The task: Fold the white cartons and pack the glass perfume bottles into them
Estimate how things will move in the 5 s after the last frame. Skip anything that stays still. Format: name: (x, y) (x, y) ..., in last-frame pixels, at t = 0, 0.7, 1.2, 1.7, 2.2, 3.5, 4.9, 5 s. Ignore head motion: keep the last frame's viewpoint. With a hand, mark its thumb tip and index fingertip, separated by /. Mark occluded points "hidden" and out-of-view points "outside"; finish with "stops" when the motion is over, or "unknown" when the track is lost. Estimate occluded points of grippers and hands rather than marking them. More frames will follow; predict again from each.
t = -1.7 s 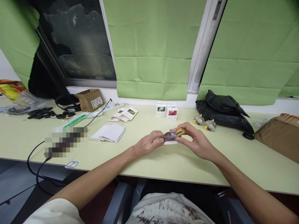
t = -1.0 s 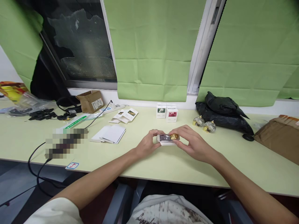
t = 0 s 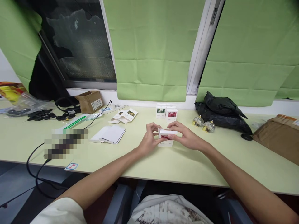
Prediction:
white carton with red flower picture: (166, 139) (167, 138) (167, 139) (168, 148) (170, 144) (157, 136) (162, 115) (162, 115)
white folded cardboard insert: (114, 134) (114, 134) (114, 134) (114, 134) (114, 134) (114, 134) (136, 138) (136, 139)
left hand: (167, 139)/(157, 129) (165, 142)/(159, 133) (163, 139)/(163, 138) (174, 151)/(177, 135) (178, 158)/(175, 135) (156, 135)/(157, 128) (139, 137)/(137, 131) (136, 125)/(133, 121)
right hand: (170, 136)/(165, 133) (175, 142)/(171, 134) (175, 138)/(172, 129) (177, 139)/(173, 137) (177, 141)/(177, 139) (164, 133)/(162, 127) (189, 132)/(187, 130) (186, 134)/(184, 132)

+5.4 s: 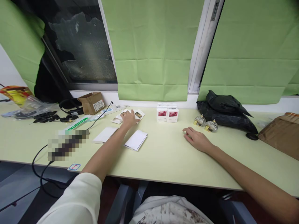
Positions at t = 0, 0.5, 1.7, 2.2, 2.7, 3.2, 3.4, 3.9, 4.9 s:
white carton with yellow flower picture: (137, 115) (164, 128) (174, 137) (173, 138) (172, 138) (170, 138) (170, 138) (169, 137) (180, 130)
left hand: (139, 118)/(133, 113) (164, 126)/(162, 123) (171, 145)/(173, 133) (171, 143)/(171, 133) (172, 146)/(172, 134) (172, 143)/(172, 135) (172, 144)/(172, 135) (173, 146)/(171, 134) (145, 125)/(145, 121)
right hand: (186, 135)/(183, 133) (174, 140)/(170, 129) (187, 147)/(182, 144) (186, 145)/(181, 143) (186, 145)/(180, 143) (185, 148)/(178, 147) (183, 147)/(177, 146) (182, 144)/(180, 142) (183, 137)/(183, 131)

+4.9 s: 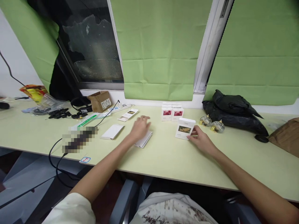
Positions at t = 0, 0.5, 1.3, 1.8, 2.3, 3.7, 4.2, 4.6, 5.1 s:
white carton with yellow flower picture: (129, 114) (134, 109) (168, 147) (166, 147) (164, 144) (162, 143) stops
left hand: (150, 123)/(150, 119) (138, 114)/(130, 109) (164, 162)/(171, 153) (164, 159)/(166, 154) (162, 157)/(166, 153) (163, 157)/(165, 152) (161, 155)/(164, 151) (162, 159)/(165, 150) (161, 155)/(163, 149)
right hand: (187, 136)/(188, 130) (191, 141)/(195, 137) (179, 155)/(175, 151) (179, 160)/(176, 159) (180, 160)/(170, 156) (174, 157)/(168, 158) (174, 155)/(165, 155) (172, 152)/(171, 152) (172, 152)/(171, 154)

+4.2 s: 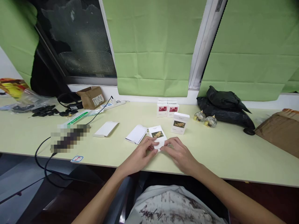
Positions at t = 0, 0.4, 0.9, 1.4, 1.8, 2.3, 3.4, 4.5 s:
white carton with yellow flower picture: (158, 137) (158, 137) (156, 136) (157, 135) (161, 127) (162, 124) stops
white folded cardboard insert: (136, 134) (136, 134) (136, 134) (136, 134) (136, 134) (134, 137) (151, 137) (154, 133)
left hand: (157, 151)/(160, 146) (158, 154)/(161, 145) (156, 150)/(158, 145) (153, 145)/(158, 142) (161, 128)/(158, 126) (150, 125)/(143, 123) (149, 137)/(151, 138) (158, 143)/(153, 135)
right hand: (170, 150)/(161, 151) (168, 147)/(166, 147) (168, 147)/(166, 149) (166, 144)/(167, 143) (181, 130)/(185, 123) (185, 132)/(190, 129) (162, 154)/(159, 140) (171, 140)/(167, 134)

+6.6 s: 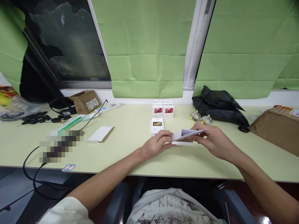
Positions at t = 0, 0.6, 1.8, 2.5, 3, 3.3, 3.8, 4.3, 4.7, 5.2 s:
white carton with yellow flower picture: (181, 142) (183, 145) (180, 122) stops
white folded cardboard insert: (188, 134) (182, 141) hidden hidden hidden hidden hidden hidden hidden hidden
white folded cardboard insert: (100, 134) (100, 134) (100, 134) (132, 142) (147, 144) (150, 148) (154, 149) (157, 139) (163, 141) (179, 129)
left hand: (171, 147)/(173, 143) (174, 150)/(176, 144) (137, 122)/(132, 120) (140, 147)/(131, 130) (154, 147)/(148, 128) (150, 140)/(148, 131) (147, 137)/(154, 137) (157, 142)/(152, 133) (166, 148)/(161, 135) (159, 124)/(150, 119)
right hand: (190, 136)/(190, 138) (192, 141)/(188, 145) (183, 121)/(184, 113) (157, 150)/(154, 146) (156, 143)/(156, 135) (159, 143)/(161, 144) (162, 165)/(159, 148) (169, 139)/(167, 129) (169, 142)/(167, 133) (182, 131)/(182, 125)

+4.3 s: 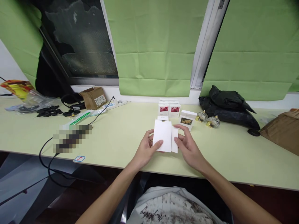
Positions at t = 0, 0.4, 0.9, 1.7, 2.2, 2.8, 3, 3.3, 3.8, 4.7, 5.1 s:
white carton with yellow flower picture: (163, 118) (163, 118) (163, 124) (174, 144) (173, 152) (174, 152) (173, 152) (172, 152) (165, 132) (162, 120) (162, 120)
white folded cardboard insert: (165, 136) (171, 138) (187, 128) (184, 132) (179, 146) (171, 148) (171, 148) (172, 146) hidden hidden hidden
left hand: (163, 140)/(158, 130) (173, 146)/(167, 133) (164, 123)/(155, 117) (163, 146)/(164, 140) (161, 151)/(162, 151) (162, 151)/(165, 150) (162, 150)/(166, 146) (163, 151)/(167, 147) (161, 134)/(157, 120) (162, 125)/(154, 115) (155, 120)/(148, 108)
right hand: (176, 138)/(174, 127) (175, 140)/(173, 131) (189, 130)/(188, 124) (188, 136)/(189, 130) (187, 146)/(181, 145) (182, 147)/(176, 149) (178, 150)/(175, 151) (180, 159)/(174, 153) (193, 127)/(194, 117) (203, 114)/(206, 109) (202, 114)/(202, 111)

